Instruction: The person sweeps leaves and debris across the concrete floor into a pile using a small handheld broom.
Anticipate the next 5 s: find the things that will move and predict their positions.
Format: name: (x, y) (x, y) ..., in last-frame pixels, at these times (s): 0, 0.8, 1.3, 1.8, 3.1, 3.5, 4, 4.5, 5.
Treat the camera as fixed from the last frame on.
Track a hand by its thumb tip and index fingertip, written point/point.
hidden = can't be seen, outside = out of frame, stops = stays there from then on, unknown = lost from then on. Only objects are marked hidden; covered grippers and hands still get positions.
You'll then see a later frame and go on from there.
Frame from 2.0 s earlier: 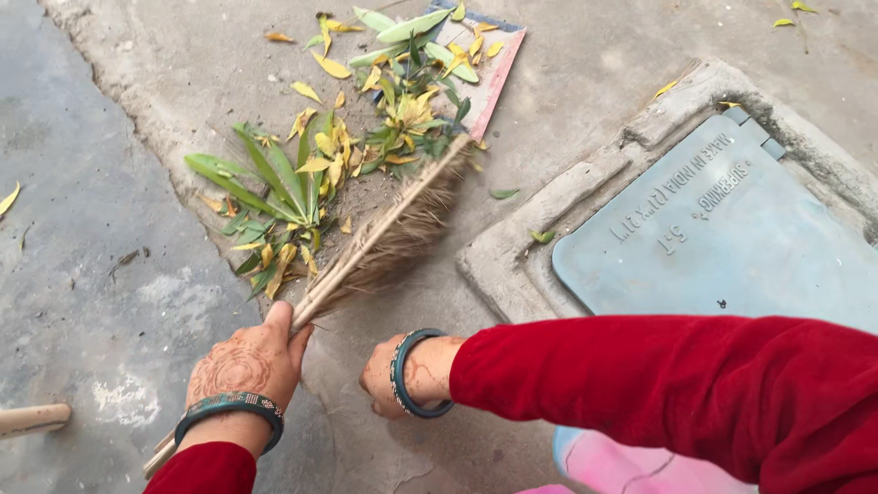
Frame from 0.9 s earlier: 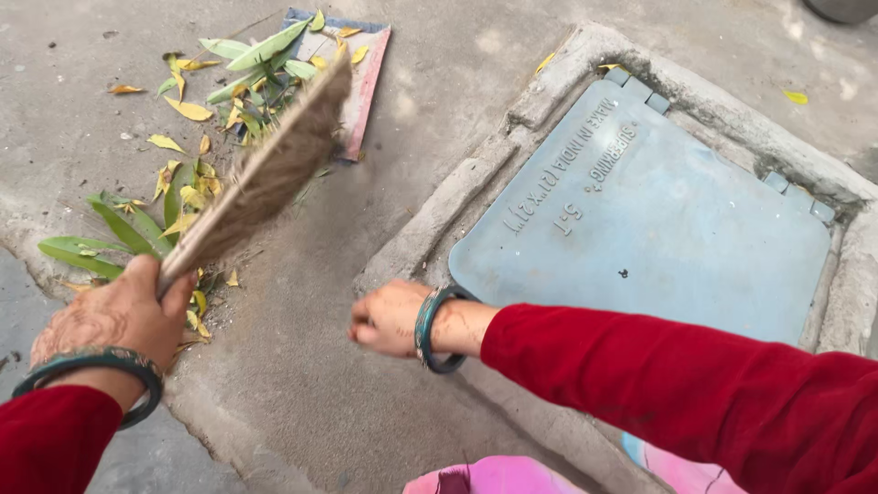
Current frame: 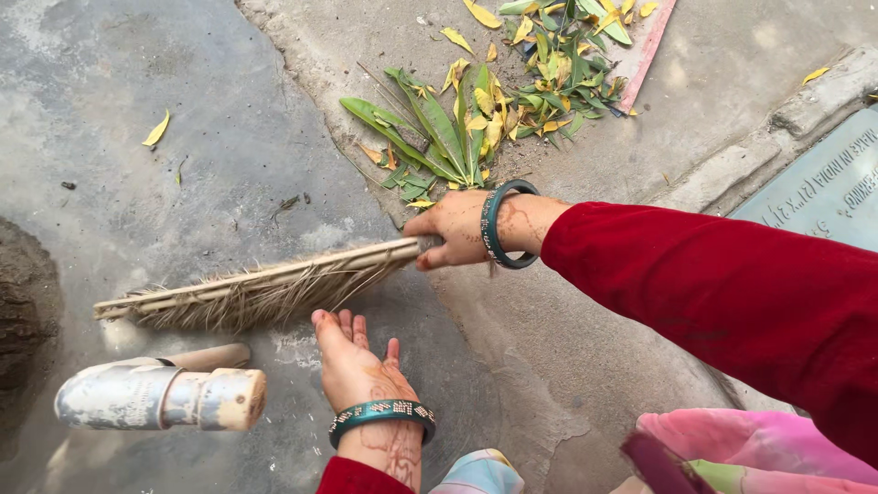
small straw hand broom: (274, 281) (155, 252) (72, 229) outside (25, 27) outside outside outside outside
left hand: (312, 313)/(326, 310) (292, 197)/(261, 199) (168, 144)/(145, 159) (58, 118)/(68, 140) (154, 222)/(68, 179) (132, 184)/(65, 134) (133, 178)/(79, 135) (128, 166)/(79, 129) (146, 202)/(74, 114)
right hand: (417, 270)/(409, 248) (350, 268)/(335, 257) (266, 265)/(279, 252) (203, 241)/(217, 226) (117, 144)/(143, 116) (25, 118)/(40, 102) outside outside (90, 55)/(105, 25)

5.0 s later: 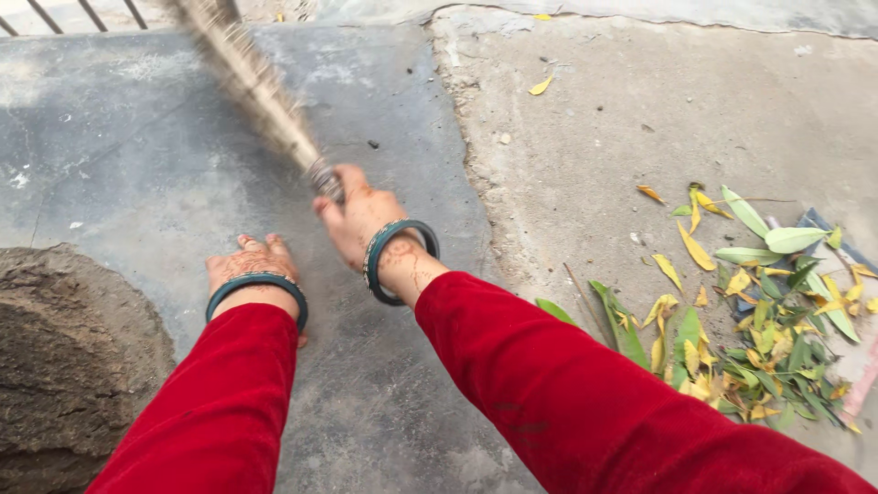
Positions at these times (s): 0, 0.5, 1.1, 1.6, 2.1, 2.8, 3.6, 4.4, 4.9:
small straw hand broom: (261, 96) (452, 86) (541, 198) (578, 261) outside outside (584, 374) (574, 398) (602, 419)
pile of green and yellow leaves: (734, 329) (734, 329) (734, 329) (734, 329) (734, 329) (734, 329) (753, 325) (785, 338) (785, 338)
left hand: (293, 340)/(268, 232) (337, 294)/(315, 245) (452, 379)/(420, 365) (538, 416)/(503, 389) outside outside outside outside/(638, 477) outside
right hand: (321, 203)/(341, 173) (481, 201)/(496, 192) (590, 311)/(599, 293) (668, 374)/(659, 339) outside outside (703, 444)/(706, 419) (703, 462)/(712, 437) outside/(757, 465)

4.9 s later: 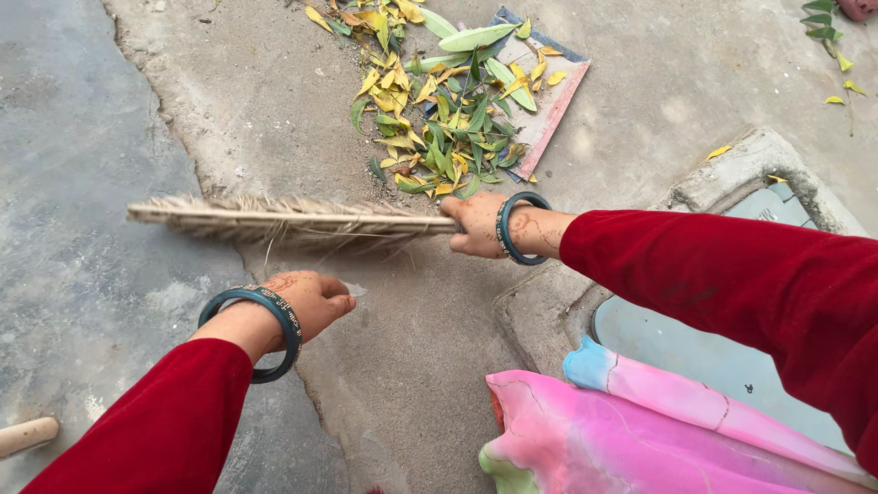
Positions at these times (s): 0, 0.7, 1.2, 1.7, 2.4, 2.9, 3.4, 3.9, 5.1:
small straw hand broom: (309, 222) (426, 275) (354, 247) (258, 220) (342, 94) (418, 131) (305, 144) outside outside
flat card with red and blue edges: (532, 91) (532, 91) (532, 91) (532, 91) (532, 91) (532, 91) (532, 91) (532, 91) outside
pile of green and yellow leaves: (432, 110) (432, 110) (460, 71) (454, 64) (420, 45) (415, 27) (415, 27) (415, 27) outside
left hand: (354, 300)/(344, 296) (466, 317)/(451, 290) (461, 278)/(438, 262) (417, 280)/(393, 272) (395, 257)/(370, 232) (408, 244)/(384, 233) (417, 229)/(390, 229) (432, 87)/(419, 131) (304, 21)/(285, 34)
right hand: (455, 242)/(457, 225) (504, 280)/(520, 263) (479, 244)/(499, 229) (391, 214)/(404, 200) (425, 156)/(445, 153) (515, 171)/(524, 170) (408, 168)/(409, 160) (440, 111)/(452, 97) (340, 74)/(352, 79)

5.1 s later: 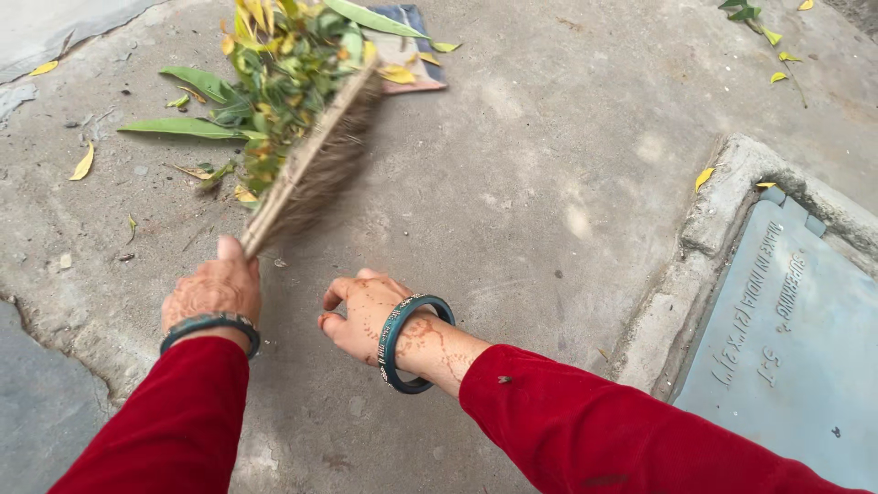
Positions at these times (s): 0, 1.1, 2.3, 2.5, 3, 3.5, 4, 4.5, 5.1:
small straw hand broom: (309, 162) (467, 279) (449, 306) (523, 368) (425, 268) (526, 292) (363, 264) (269, 189) (344, 199)
flat card with red and blue edges: (391, 52) outside stops
pile of green and yellow leaves: (281, 89) (169, 104) stops
left hand: (251, 256)/(234, 274) (380, 351)/(363, 350) (383, 379)/(362, 383) (424, 390)/(402, 391) (364, 357)/(343, 364) (444, 332)/(424, 330) (285, 327)/(262, 332) (183, 288)/(158, 310) (282, 263)/(260, 272)
right hand: (323, 324)/(333, 307) (397, 358)/(408, 361) (409, 445)/(439, 453) (405, 469)/(433, 474) (396, 453)/(407, 451) (397, 443)/(413, 439) (359, 366)/(368, 359) (293, 309)/(305, 301) (344, 252)/(348, 251)

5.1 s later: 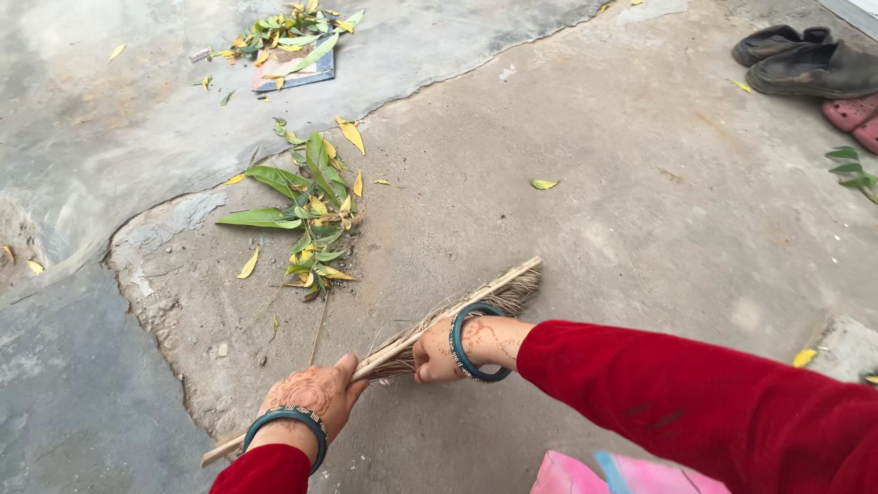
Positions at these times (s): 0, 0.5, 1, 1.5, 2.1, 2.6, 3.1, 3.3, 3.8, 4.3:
small straw hand broom: (432, 325) (300, 177) (240, 328) (188, 283) (205, 246) (243, 251) (313, 132) (266, 201) (305, 164) (307, 168)
pile of green and yellow leaves: (313, 206) (313, 206) (313, 206) (313, 206) (313, 206) (313, 206) (338, 95) (336, 57) stops
left hand: (367, 380)/(347, 381) (306, 259)/(338, 264) (255, 337)/(284, 365) (176, 338)/(226, 343) (197, 310)/(247, 322) (273, 285)/(310, 303) (307, 263)/(340, 283) (295, 258)/(333, 277) (284, 250)/(326, 267) (279, 249)/(323, 262)
right hand: (423, 379)/(426, 373) (333, 267)/(343, 268) (327, 321)/(340, 315) (271, 287)/(284, 284) (297, 260)/(312, 254) (347, 282)/(363, 277) (373, 187)/(392, 189) (348, 223)/(360, 235) (359, 203)/(370, 207) (349, 209)/(359, 224)

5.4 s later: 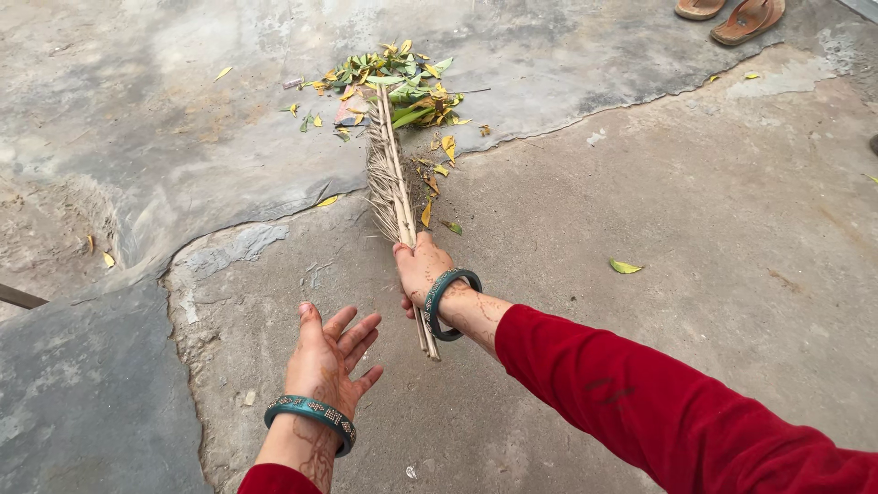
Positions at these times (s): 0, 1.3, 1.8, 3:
small straw hand broom: (395, 192) (354, 218) (433, 172) (284, 268)
left hand: (301, 303)/(352, 311) (325, 307)/(351, 316) (370, 322)/(396, 336) (320, 323)/(338, 343)
right hand: (398, 243)/(407, 255) (427, 282)/(444, 283) (482, 232)/(498, 234) (392, 315)/(405, 299)

